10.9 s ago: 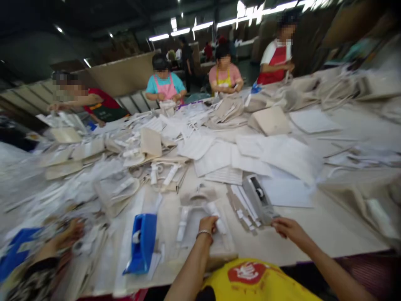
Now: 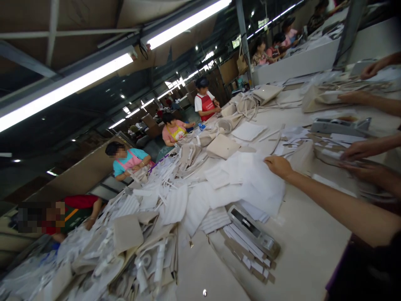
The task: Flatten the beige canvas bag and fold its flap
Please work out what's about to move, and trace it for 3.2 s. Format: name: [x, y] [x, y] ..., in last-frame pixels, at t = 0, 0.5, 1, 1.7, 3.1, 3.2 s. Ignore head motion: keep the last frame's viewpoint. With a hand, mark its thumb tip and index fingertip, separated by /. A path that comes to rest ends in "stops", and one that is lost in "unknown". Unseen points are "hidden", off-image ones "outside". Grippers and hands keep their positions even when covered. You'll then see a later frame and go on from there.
beige canvas flap bag: [207, 278] outside outside outside outside outside
white foam sheet: [258, 180] [207, 219] [193, 290] outside [212, 290] [212, 290]
right hand: [265, 163]/[264, 163] [205, 248]/[204, 251] outside outside [203, 281]/[203, 272] [203, 281]/[203, 271]

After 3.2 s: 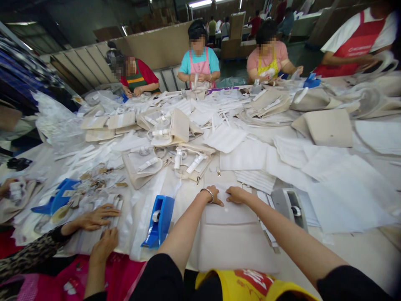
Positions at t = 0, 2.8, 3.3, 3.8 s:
white foam sheet: [230, 210] [228, 207] [225, 212] [222, 216]
left hand: [225, 208]/[219, 194] [216, 202]/[208, 194] unknown
right hand: [228, 201]/[227, 195] [220, 172]/[216, 170] [226, 189]/[228, 190] [231, 207]/[227, 204]

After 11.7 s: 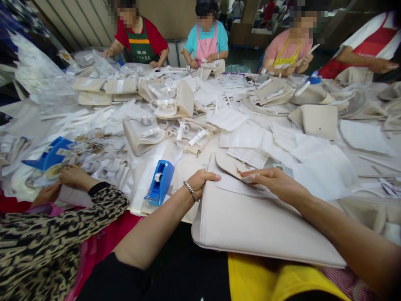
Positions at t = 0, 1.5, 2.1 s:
beige canvas flap bag: [257, 219] [233, 187] [200, 128]
left hand: [220, 180]/[225, 174] [223, 168]/[219, 152] [201, 149]/[206, 141]
right hand: [249, 177]/[242, 178] [233, 179]/[232, 161] [221, 144]/[209, 137]

